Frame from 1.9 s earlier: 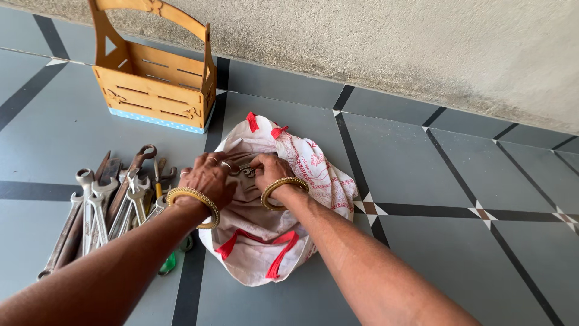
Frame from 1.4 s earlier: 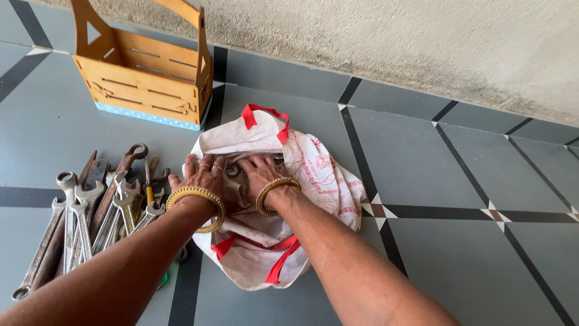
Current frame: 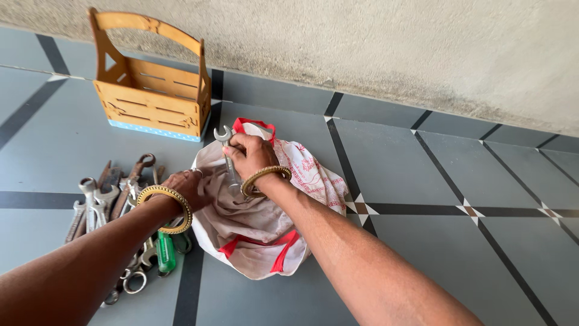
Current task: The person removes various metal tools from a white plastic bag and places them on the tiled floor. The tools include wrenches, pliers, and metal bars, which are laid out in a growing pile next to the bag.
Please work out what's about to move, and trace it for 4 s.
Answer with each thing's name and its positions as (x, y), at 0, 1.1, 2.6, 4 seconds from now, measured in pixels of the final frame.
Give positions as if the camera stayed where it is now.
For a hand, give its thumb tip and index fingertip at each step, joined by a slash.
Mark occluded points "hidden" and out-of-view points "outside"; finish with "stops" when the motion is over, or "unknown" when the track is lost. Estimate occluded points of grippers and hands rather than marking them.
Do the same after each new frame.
large silver open-end wrench: (228, 158) (134, 195) (115, 219) (115, 219)
left hand: (211, 198)/(207, 174) (120, 199)/(114, 201) (186, 192)/(182, 176) (223, 229)/(232, 200)
right hand: (225, 150)/(230, 149) (133, 184)/(142, 189) (224, 181)/(221, 181) (244, 188)/(244, 189)

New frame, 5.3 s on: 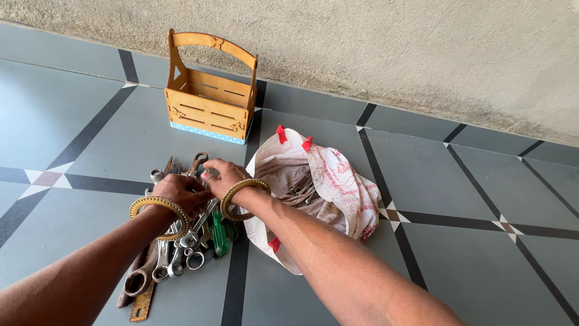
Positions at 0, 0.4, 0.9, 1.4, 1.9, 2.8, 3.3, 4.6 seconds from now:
slim steel wrench: (209, 177) (200, 200) (200, 200) (200, 200) (200, 200) (200, 200) (200, 200) hidden
left hand: (213, 192)/(202, 197) (196, 209)/(178, 211) (217, 192)/(205, 188) (271, 186)/(269, 180) (284, 216)/(287, 202) (283, 220)/(288, 204) (281, 220)/(288, 204) (235, 203)/(226, 207)
right hand: (202, 175)/(205, 166) (206, 182)/(211, 178) (231, 184)/(235, 185) (280, 187)/(277, 183) (310, 198)/(295, 180) (301, 188)/(292, 182) (301, 184)/(297, 187) (244, 145)/(247, 148)

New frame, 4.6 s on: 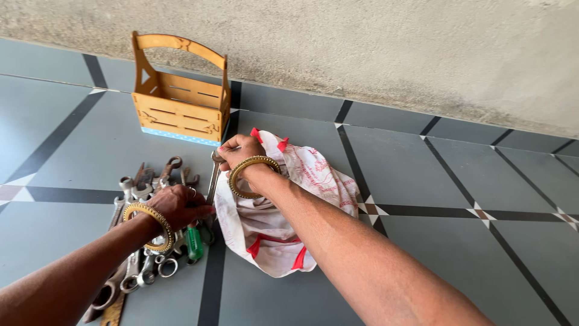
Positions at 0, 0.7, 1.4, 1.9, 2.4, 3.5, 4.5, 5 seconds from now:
medium steel wrench: (214, 179) (170, 216) (171, 212) (173, 209) (173, 209) (173, 209) hidden hidden
small silver open-end wrench: hidden hidden hidden hidden (267, 192) (256, 159) (172, 188) (163, 200)
left hand: (212, 210)/(203, 215) (153, 230)/(141, 245) (192, 207)/(179, 207) (250, 205)/(253, 193) (256, 221)/(262, 207) (256, 217)/(256, 203) (183, 196)/(173, 197) (165, 217)/(156, 208)
right hand: (218, 150)/(222, 152) (167, 181)/(177, 190) (200, 184)/(205, 193) (268, 179)/(265, 179) (275, 194)/(271, 188) (249, 162)/(259, 162) (172, 184)/(179, 187) (174, 190)/(179, 194)

